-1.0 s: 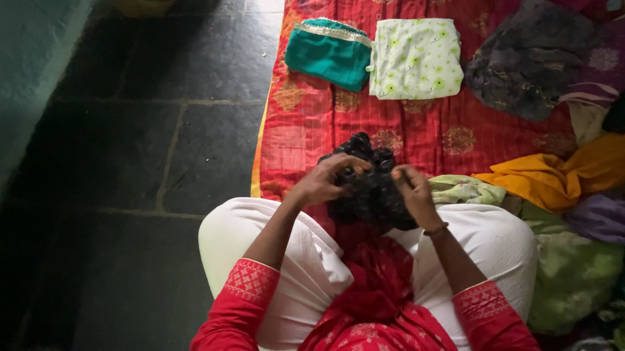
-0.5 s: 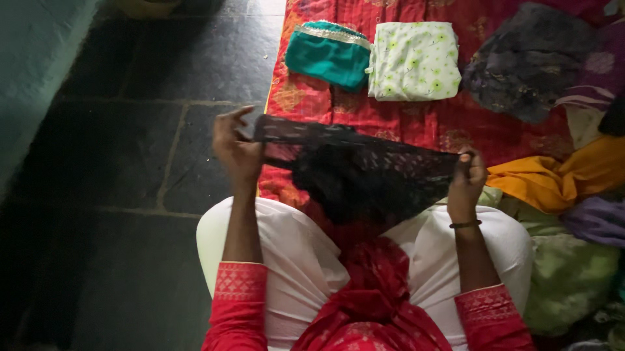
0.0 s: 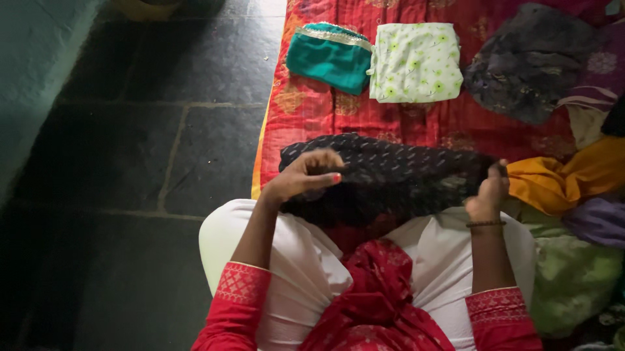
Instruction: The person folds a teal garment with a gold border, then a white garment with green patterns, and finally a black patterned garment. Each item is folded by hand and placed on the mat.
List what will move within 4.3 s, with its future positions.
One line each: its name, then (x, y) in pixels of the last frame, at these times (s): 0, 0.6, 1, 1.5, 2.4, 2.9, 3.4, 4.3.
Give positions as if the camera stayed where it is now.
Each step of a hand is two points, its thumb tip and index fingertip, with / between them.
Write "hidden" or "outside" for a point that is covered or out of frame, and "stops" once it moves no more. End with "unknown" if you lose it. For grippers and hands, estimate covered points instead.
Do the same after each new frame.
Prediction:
black patterned garment: (376, 178) (349, 170) (351, 174) (362, 178) (351, 164) (360, 170) (349, 161) (357, 164)
left hand: (335, 181)/(334, 174) (356, 193)/(370, 184) (346, 174)/(357, 167) (318, 155)/(328, 140) (195, 125)/(204, 120) (302, 137)/(304, 138) (378, 200)/(380, 189) (227, 124)/(224, 106)
right hand: (499, 160)/(491, 154) (375, 204)/(375, 183) (374, 192)/(375, 188) (430, 161)/(429, 158) (498, 150)/(496, 161) (431, 163)/(441, 145) (371, 202)/(369, 192) (509, 153)/(509, 154)

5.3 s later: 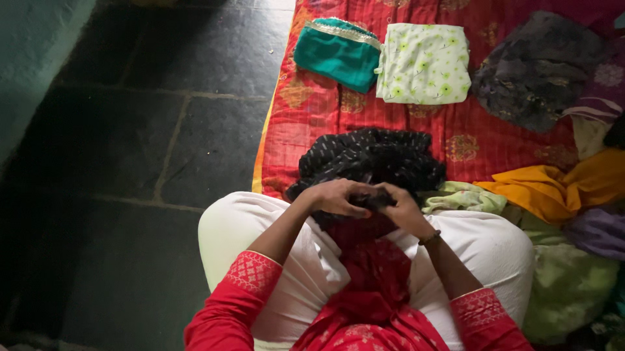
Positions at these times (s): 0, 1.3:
left hand: (367, 215)/(376, 192) (363, 172)/(364, 164)
right hand: (377, 205)/(371, 189) (419, 171)/(419, 162)

